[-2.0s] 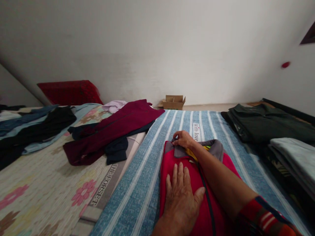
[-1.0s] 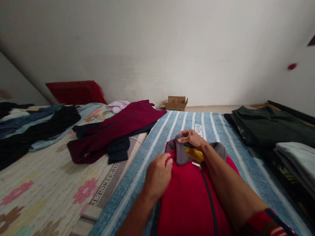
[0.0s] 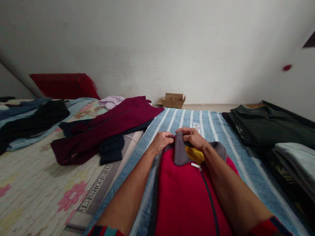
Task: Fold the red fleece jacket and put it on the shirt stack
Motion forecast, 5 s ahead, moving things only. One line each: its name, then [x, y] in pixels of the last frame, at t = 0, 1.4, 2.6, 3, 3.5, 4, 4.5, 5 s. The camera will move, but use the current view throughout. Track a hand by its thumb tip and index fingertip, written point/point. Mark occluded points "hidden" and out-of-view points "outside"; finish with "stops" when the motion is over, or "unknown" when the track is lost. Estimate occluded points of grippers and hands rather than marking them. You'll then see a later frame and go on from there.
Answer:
left hand: [175, 141]/[177, 139] [183, 142]/[180, 140] [188, 145]/[186, 140] [187, 145]/[185, 144] [184, 143]/[183, 144] [179, 141]/[178, 140] [178, 140]/[180, 139] [176, 145]/[179, 138]
right hand: [183, 140]/[176, 133] [181, 138]/[181, 137] [179, 137]/[181, 137] [178, 132]/[186, 139] [180, 128]/[183, 134] [188, 146]/[182, 141] [188, 142]/[183, 142] [184, 140]/[183, 141]

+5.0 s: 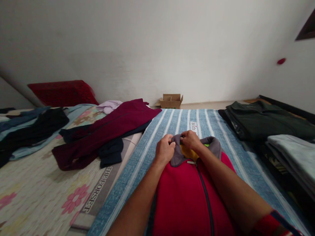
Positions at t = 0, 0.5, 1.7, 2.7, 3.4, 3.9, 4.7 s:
left hand: [173, 144]/[175, 138] [171, 143]/[179, 142] [173, 143]/[174, 144] [192, 155]/[189, 145] [199, 154]/[194, 143] [199, 156]/[197, 146] [197, 157]/[196, 148]
right hand: [181, 139]/[180, 141] [179, 137]/[184, 139] [180, 159]/[185, 160] [186, 212]/[194, 181] [186, 212]/[194, 180] [186, 212]/[195, 182] [185, 214]/[191, 182]

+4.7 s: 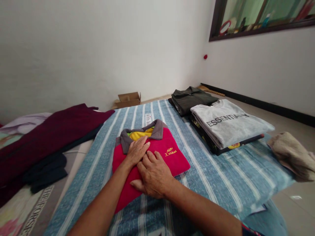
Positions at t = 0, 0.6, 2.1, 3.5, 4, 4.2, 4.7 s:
red fleece jacket with grey collar: [148, 163] [148, 163] [148, 163] [148, 163] [144, 158] [144, 156] [174, 118]
left hand: [147, 144]/[147, 137] [147, 145]/[148, 139] [139, 135]/[140, 135] [120, 142]/[117, 143] [120, 155]/[123, 161] [117, 153]/[124, 153] [145, 115]/[144, 112]
right hand: [130, 185]/[137, 162] [132, 187]/[135, 169] [153, 166]/[153, 158] [172, 147]/[177, 142] unknown

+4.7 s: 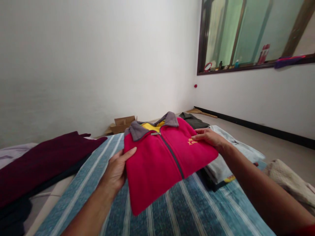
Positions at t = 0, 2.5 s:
red fleece jacket with grey collar: [166, 152] [187, 124]
left hand: [138, 150]/[138, 145] [168, 143]/[167, 145]
right hand: [192, 140]/[188, 136] [182, 119]/[187, 119]

